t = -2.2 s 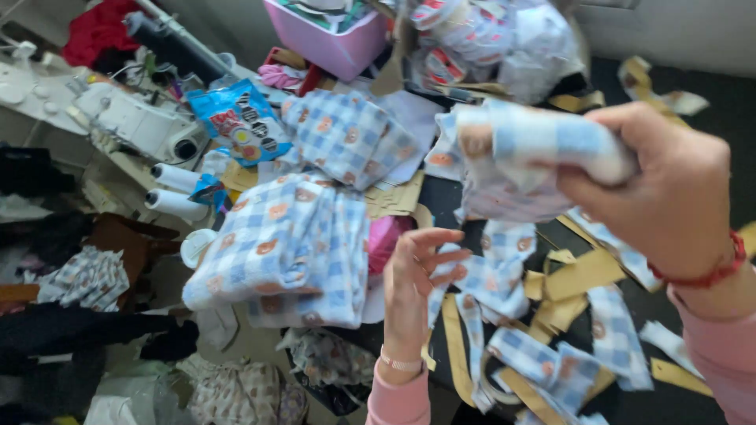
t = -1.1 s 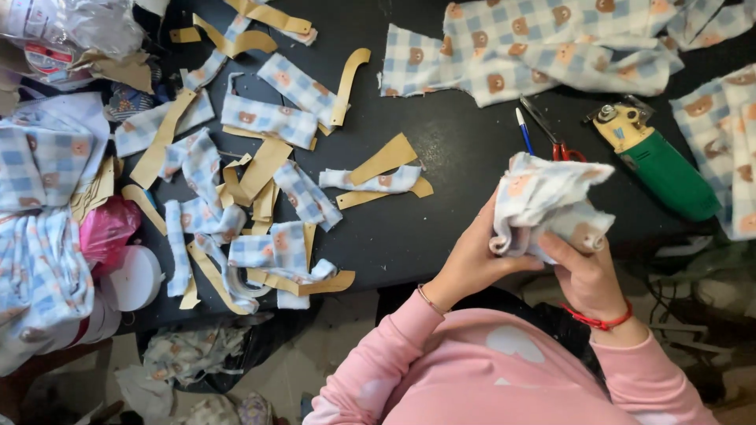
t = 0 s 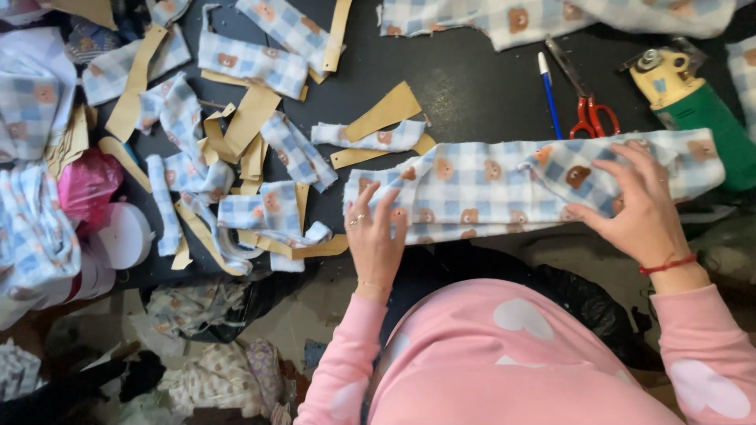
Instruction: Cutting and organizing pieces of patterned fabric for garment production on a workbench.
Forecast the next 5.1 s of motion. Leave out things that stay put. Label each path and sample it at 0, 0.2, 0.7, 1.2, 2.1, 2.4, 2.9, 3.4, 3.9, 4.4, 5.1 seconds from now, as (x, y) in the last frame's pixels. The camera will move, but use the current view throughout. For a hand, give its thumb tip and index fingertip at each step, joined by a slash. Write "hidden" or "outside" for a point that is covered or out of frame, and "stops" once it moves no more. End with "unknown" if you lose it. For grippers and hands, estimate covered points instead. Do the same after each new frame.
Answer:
long folded plaid fleece bundle: (520, 187) (517, 185) (512, 189) (499, 190) (497, 191) (503, 185) (485, 203) stops
narrow curved plaid fleece strip: (370, 137) (370, 137) (370, 137) (370, 137) (370, 137) (370, 137) (370, 137) (370, 137) (370, 137) (359, 132) (391, 131)
left hand: (393, 216)/(379, 191) (399, 220)/(383, 191) (354, 196)/(345, 196) (377, 216)/(381, 207) (361, 227)/(366, 213) (341, 256)/(350, 243) (235, 282)/(227, 279) (132, 260)/(129, 262) (157, 225)/(152, 230) (326, 186)/(328, 173) (347, 151)/(347, 140)
right hand: (584, 194)/(610, 161) (589, 186)/(593, 172) (616, 184)/(612, 175) (583, 204)/(580, 178) (625, 190)/(619, 179) (594, 170)/(586, 171) (333, 214)/(315, 212) (310, 201)/(300, 200) (358, 169)/(354, 167) (363, 127)/(359, 122) (429, 160)/(441, 142)

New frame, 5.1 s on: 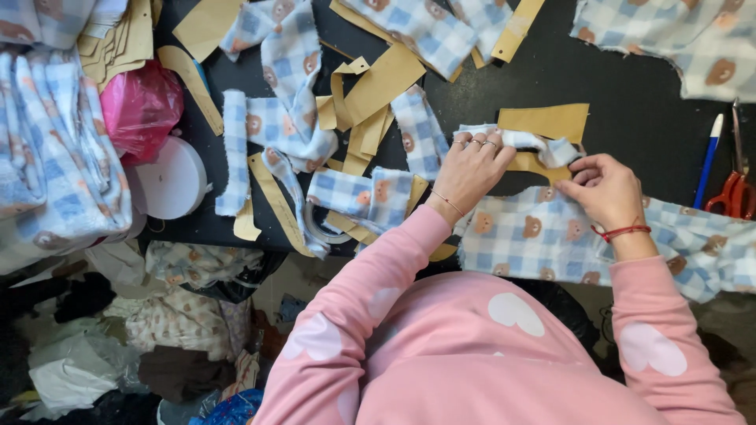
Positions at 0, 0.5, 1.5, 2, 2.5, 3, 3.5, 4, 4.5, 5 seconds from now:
narrow curved plaid fleece strip: (526, 142) (517, 140) (574, 188) (596, 242) hidden hidden hidden hidden hidden hidden
tapered plaid fleece panel: (484, 21) (484, 21) (484, 21) (484, 21) (484, 21) (484, 21) outside outside outside outside
hook-shaped cardboard template: (537, 165) (539, 181) (524, 185) stops
left hand: (496, 160)/(502, 149) (495, 167)/(504, 163) (528, 196)/(528, 183) (543, 246)/(543, 233) (499, 231)/(494, 228) (471, 235)/(465, 231) (451, 233)/(448, 230) (441, 222)/(439, 216) stops
right hand: (560, 187)/(576, 170) (579, 172)/(579, 163) (624, 194)/(619, 178) (659, 249)/(667, 249) (610, 187)/(613, 184) (536, 161)/(537, 154) (489, 34)/(493, 33) (492, 53)/(495, 38) outside (511, 17)/(517, 6)

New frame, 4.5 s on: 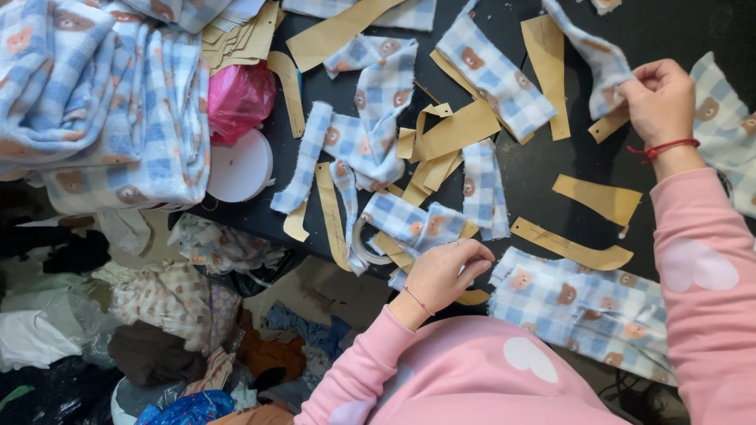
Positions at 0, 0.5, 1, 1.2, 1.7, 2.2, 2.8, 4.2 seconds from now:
tapered plaid fleece panel: (594, 57) (555, 55) (578, 91) stops
wide plaid fleece panel: (496, 77) (496, 77) (491, 76) (510, 93) stops
small plaid fleece panel: (438, 228) (438, 228) (438, 228) (438, 228) (441, 234) (439, 231) (441, 275) (577, 244)
long curved cardboard template: (399, 255) (399, 255) (399, 255) (399, 255) (399, 255) (447, 286) (446, 302) (440, 256)
long curved plaid fleece strip: (455, 277) (455, 277) (455, 277) (455, 277) (455, 277) (455, 277) (393, 262) (472, 260)
left hand: (487, 266)/(486, 261) (492, 264)/(490, 260) (479, 302)/(477, 296) (432, 300)/(429, 293) (412, 268)/(418, 261) (409, 283)/(435, 262) (412, 299)/(416, 299) (473, 264)/(474, 261)
right hand: (623, 88)/(630, 79) (589, 101)/(596, 93) (528, 124)/(528, 118) (526, 153)/(525, 147) (455, 220)/(457, 204) (445, 233)/(444, 201) (464, 291)/(456, 283) (637, 284)/(620, 271)

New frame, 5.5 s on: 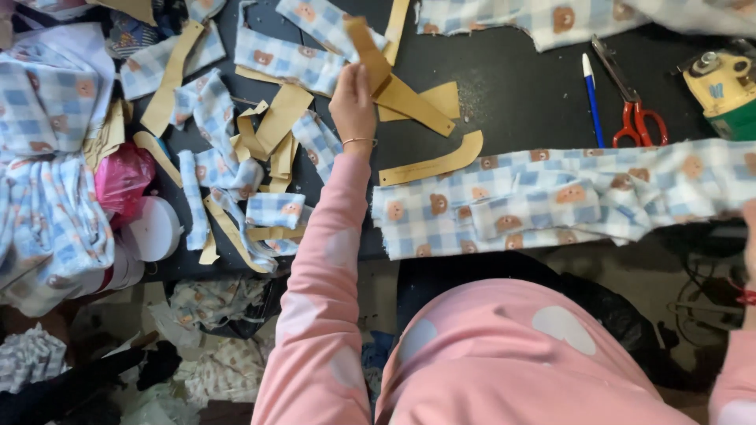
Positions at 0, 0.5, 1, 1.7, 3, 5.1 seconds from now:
long folded plaid fleece bundle: hidden (567, 196) (584, 203) (571, 203) (647, 196) hidden
small plaid fleece panel: (537, 210) (537, 210) (530, 216) (520, 212) hidden hidden
bent brown cardboard template: (369, 53) (348, 59) outside stops
left hand: (362, 69)/(361, 67) (346, 75)/(350, 74) (402, 252)/(378, 235) (418, 232)/(409, 216) (590, 202)/(592, 181) (128, 109)/(128, 111)

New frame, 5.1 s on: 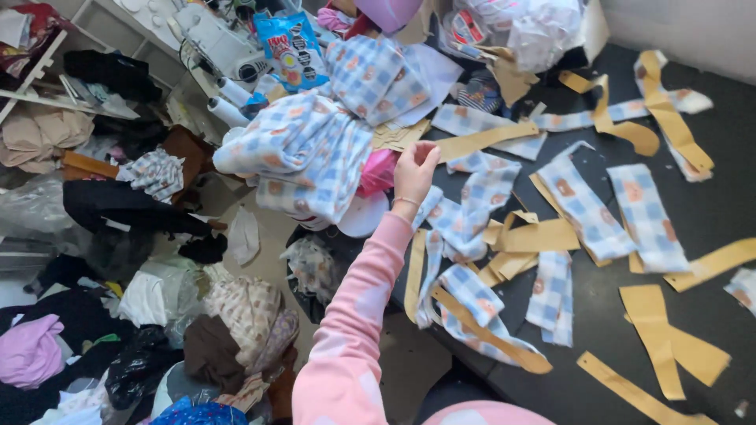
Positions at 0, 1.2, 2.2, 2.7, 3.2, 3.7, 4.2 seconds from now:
long folded plaid fleece bundle: (278, 139) (609, 341) outside outside outside stops
left hand: (438, 149)/(432, 147) (511, 401)/(570, 367) outside (572, 412)/(555, 389) (435, 339)/(431, 337) (375, 295)/(375, 297) (361, 270)/(359, 274)
right hand: (708, 371)/(710, 341) (607, 335)/(591, 293) unknown

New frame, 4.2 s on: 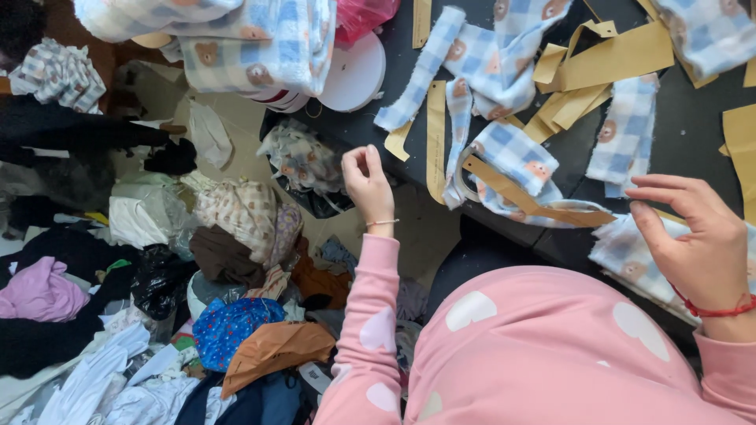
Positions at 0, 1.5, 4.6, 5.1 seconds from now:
wide plaid fleece panel: (709, 33) (709, 33) outside outside
straight narrow plaid fleece strip: (423, 68) outside hidden hidden
left hand: (373, 147)/(371, 153) (717, 288)/(737, 252) outside (552, 27)/outside
right hand: (636, 206)/(636, 193) outside outside outside

